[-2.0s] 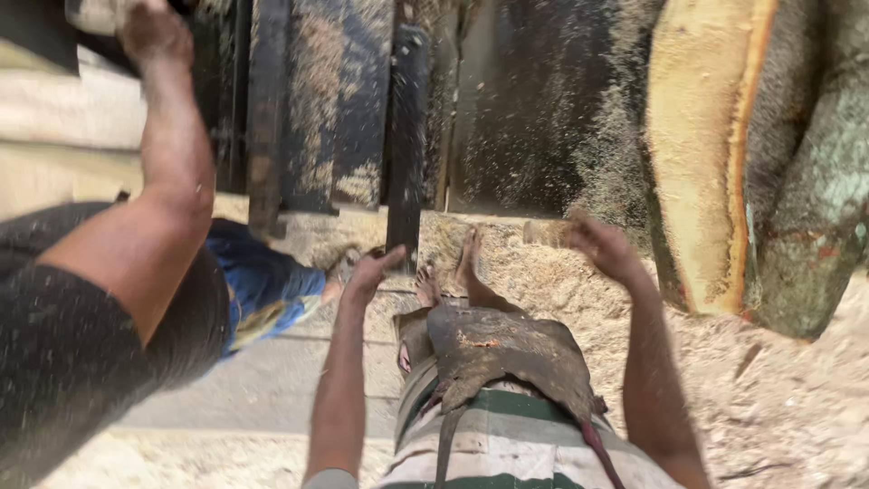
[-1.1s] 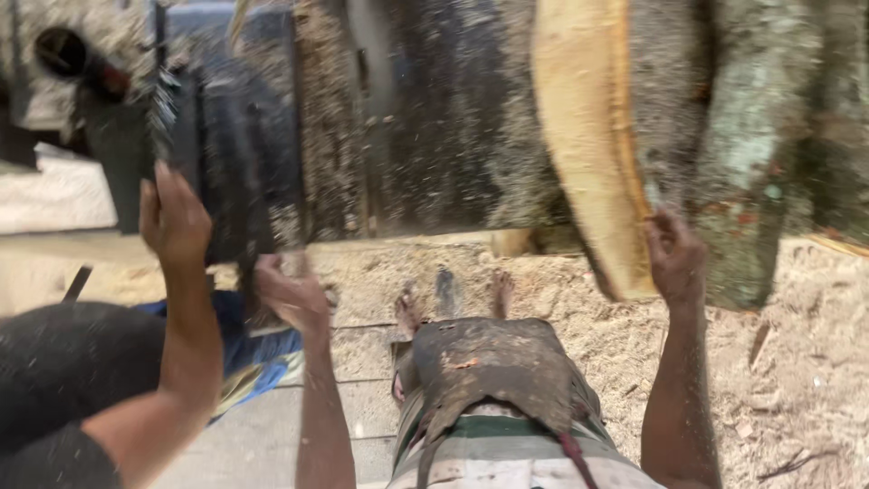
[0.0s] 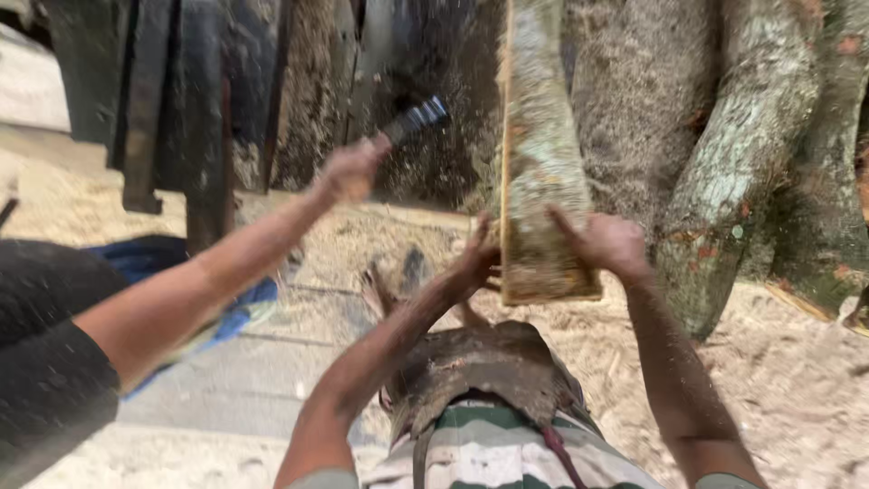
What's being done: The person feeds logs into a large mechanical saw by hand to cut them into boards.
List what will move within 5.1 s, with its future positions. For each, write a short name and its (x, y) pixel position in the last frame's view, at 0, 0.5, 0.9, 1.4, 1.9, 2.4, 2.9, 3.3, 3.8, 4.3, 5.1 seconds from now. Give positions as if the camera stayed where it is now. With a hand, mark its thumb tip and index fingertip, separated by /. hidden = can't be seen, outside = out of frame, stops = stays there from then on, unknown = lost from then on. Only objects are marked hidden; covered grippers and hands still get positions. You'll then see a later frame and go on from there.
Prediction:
half-sawn log with pale cut face: (543, 149) (469, 139) (478, 158) (549, 147) (497, 280) (445, 275) (425, 234) (425, 208) (446, 165) (444, 117) (452, 54)
left hand: (482, 223)/(508, 248) (382, 249)/(417, 253) (406, 268)/(408, 266) (476, 271)/(484, 269) (430, 416)/(431, 404) (384, 416)/(386, 399) (361, 368)/(367, 354) (356, 343)/(352, 336) (369, 288)/(369, 284) (386, 239)/(376, 215) (383, 41)/(390, 53)
right hand: (560, 219)/(590, 253) (504, 239)/(498, 258) (517, 212)/(504, 211) (556, 230)/(538, 214) (528, 335)/(496, 320) (481, 333)/(460, 314) (458, 288)/(439, 270) (459, 266)/(458, 257) (469, 224)/(483, 219) (479, 141)/(483, 134) (489, 5)/(501, 5)

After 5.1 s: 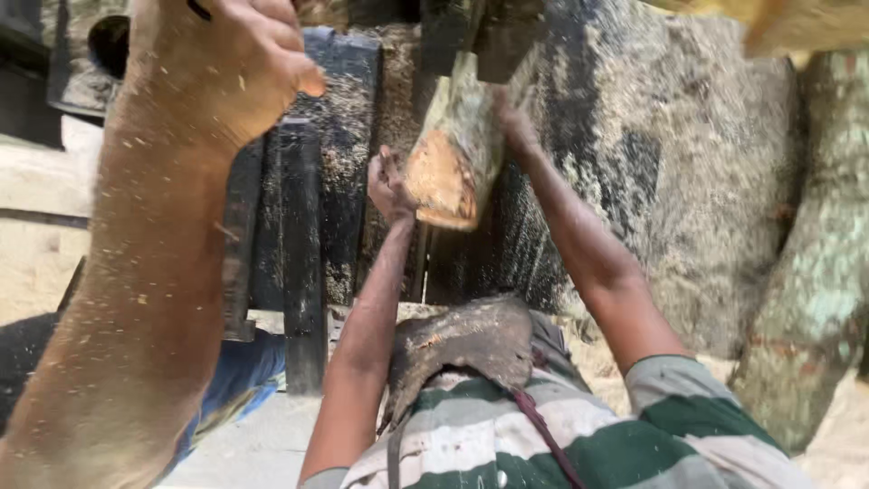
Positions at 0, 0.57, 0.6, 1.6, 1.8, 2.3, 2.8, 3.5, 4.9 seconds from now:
half-sawn log with pale cut face: (459, 143) (475, 119) (475, 113) (510, 90) (510, 90) (510, 90) (510, 90) (497, 207) (513, 186)
thick black spacer bar: (303, 255) (303, 255) (303, 255) (336, 278) (365, 290) (379, 277) (381, 250) (263, 205) (263, 205)
thin dark spacer strip with hooked end: (242, 231) (242, 231) (242, 231) (242, 231) (242, 231) (242, 231) (242, 231) (226, 202) (393, 191)
left hand: (382, 149)/(394, 153) (390, 218)/(404, 215) (395, 230)/(412, 232) (341, 83)/(344, 76) (309, 96)/(295, 118) (352, 299)/(334, 295) (387, 368)/(373, 359) (219, 308)/(208, 306) (352, 283)/(300, 293)
right hand: (491, 94)/(508, 85) (518, 94)/(548, 93) (520, 93)/(550, 95) (463, 300)/(490, 250) (437, 351)/(430, 315) (372, 304)/(396, 281) (358, 321)/(391, 279) (452, 300)/(522, 272) (518, 286)/(501, 280)

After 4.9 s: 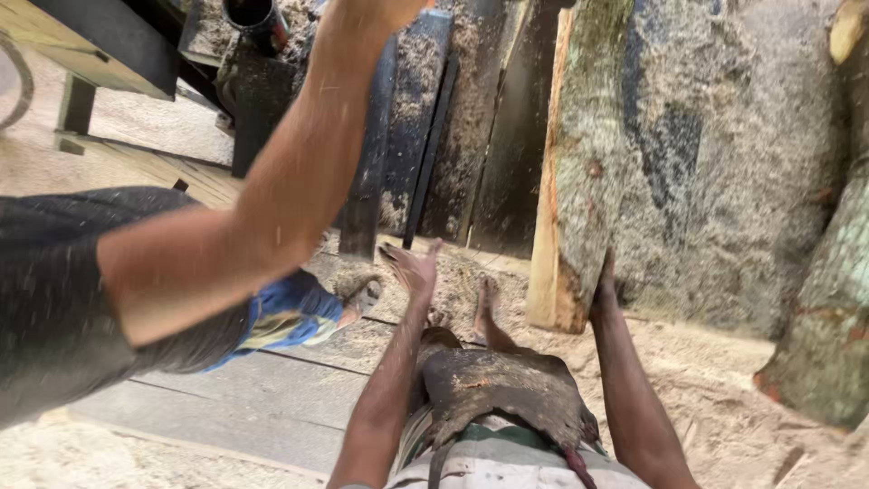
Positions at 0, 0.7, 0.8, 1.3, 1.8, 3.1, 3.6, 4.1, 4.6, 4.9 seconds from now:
half-sawn log with pale cut face: (584, 163) (532, 259) (532, 292) (516, 315) (508, 290) (513, 172) (525, 145) (500, 34) outside outside
thick black spacer bar: (371, 149) (371, 149) (371, 149) (371, 149) (371, 149) (371, 149) (371, 149) (371, 149) (371, 149) (406, 134)
left hand: (433, 240)/(378, 247) (452, 348)/(465, 375) (458, 394)/(473, 419) (475, 434)/(495, 456) (458, 410)/(456, 397) (480, 288)/(469, 259) (483, 188)/(489, 174) (453, 10)/(460, 30) (442, 263)/(416, 255) (416, 222)/(366, 204)
right hand: (613, 251)/(581, 249) (570, 327)/(536, 311) (578, 325)/(547, 313) (563, 334)/(530, 323) (550, 312)/(521, 302) (492, 233)/(542, 227) (543, 169)/(559, 162) (515, 280)/(541, 244) (509, 279)/(536, 233) (520, 275)/(542, 229)

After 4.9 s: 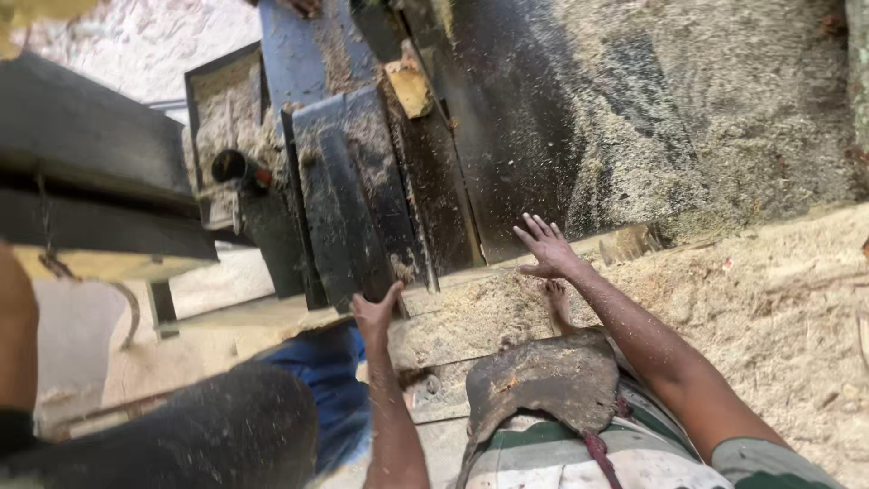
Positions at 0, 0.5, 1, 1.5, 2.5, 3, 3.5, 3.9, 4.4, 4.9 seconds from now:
half-sawn log with pale cut face: (457, 21) (457, 21) (457, 21) (591, 148) (461, 256) (452, 203) (474, 184) (470, 133) (470, 90) (526, 154)
thick black spacer bar: (356, 217) (417, 266) (465, 236) (412, 227) stops
left hand: (399, 278)/(357, 286) (482, 353)/(454, 342) (476, 319)/(439, 345) (471, 363)/(456, 365) (518, 366)/(519, 363) (485, 274)/(484, 282) (501, 323)/(488, 305) (488, 436)/(484, 447) (511, 390)/(509, 398) (466, 396)/(464, 406)
right hand: (519, 275)/(515, 225) (464, 313)/(472, 272) (474, 272)/(485, 243) (557, 192)/(599, 152) (517, 357)/(522, 322) (485, 259)/(493, 231) (491, 183)/(491, 163) (475, 118)/(469, 104) (560, 161)/(585, 133) (541, 165)/(563, 132)

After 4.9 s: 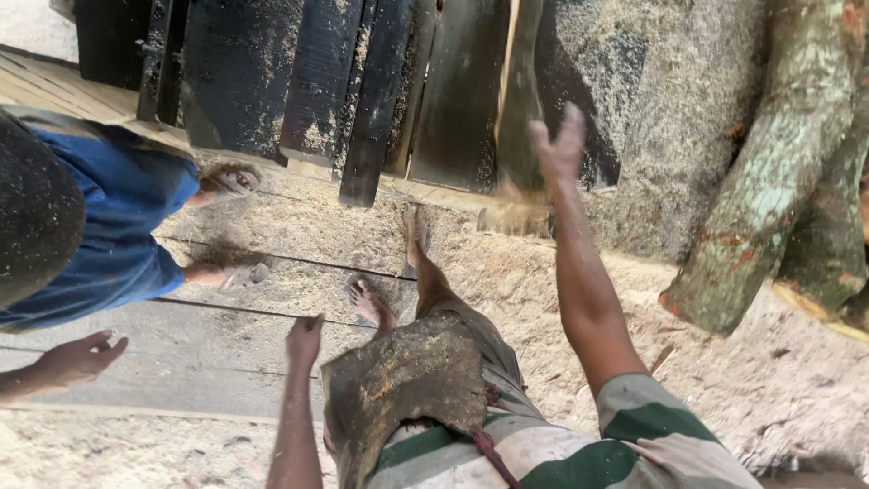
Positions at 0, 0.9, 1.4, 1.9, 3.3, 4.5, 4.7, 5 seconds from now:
half-sawn log with pale cut face: (523, 102) (400, 157) (407, 93) (386, 82) outside hidden hidden hidden
crooked mossy log: (774, 163) (774, 163) (774, 163) (774, 163) (774, 163) (680, 89) (620, 112) (546, 119)
left hand: (324, 310)/(316, 317) (380, 315)/(384, 318) (383, 211)/(389, 216) (361, 262)/(372, 264) (350, 238)/(344, 244) (600, 286)/(585, 254) (550, 270)/(531, 277) (445, 237)/(446, 251)
right hand: (536, 124)/(575, 105) (376, 242)/(396, 207) (393, 184)/(414, 133) (409, 165)/(423, 131) (557, 294)/(578, 293) (713, 259)/(668, 255) (630, 279)/(641, 288) (578, 240)/(557, 264)

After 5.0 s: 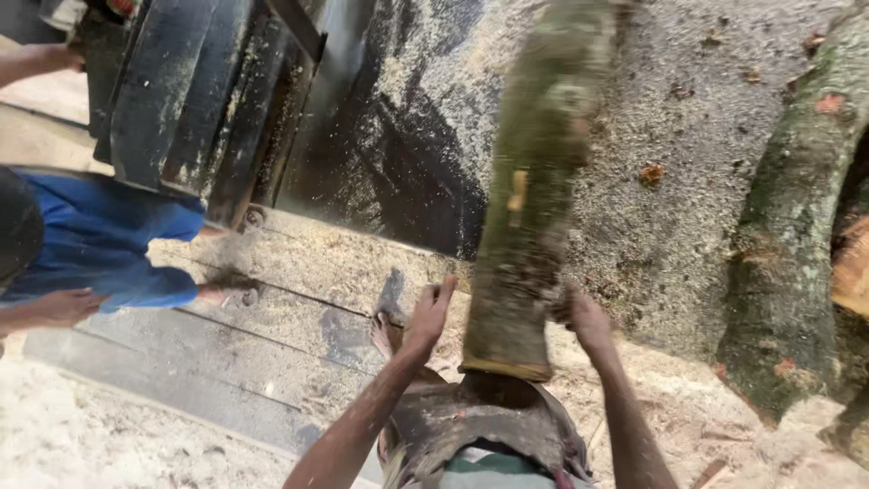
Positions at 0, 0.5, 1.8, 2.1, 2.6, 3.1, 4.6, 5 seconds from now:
crooked mossy log: (543, 170) (405, 149) (446, 157) (450, 127) (408, 196) (339, 198) (358, 145) (374, 173)
left hand: (444, 280)/(448, 294) (400, 291)/(356, 272) (455, 306)/(395, 285) (434, 309)/(417, 296) (412, 369)/(349, 321) (301, 388)/(265, 360) (185, 278)/(212, 271) (165, 255)/(179, 248)
right hand: (575, 285)/(557, 309) (432, 295)/(427, 305) (444, 304)/(431, 318) (450, 302)/(438, 312) (422, 353)/(410, 360) (428, 260)/(417, 270) (409, 226)/(366, 232) (410, 221)/(373, 209)

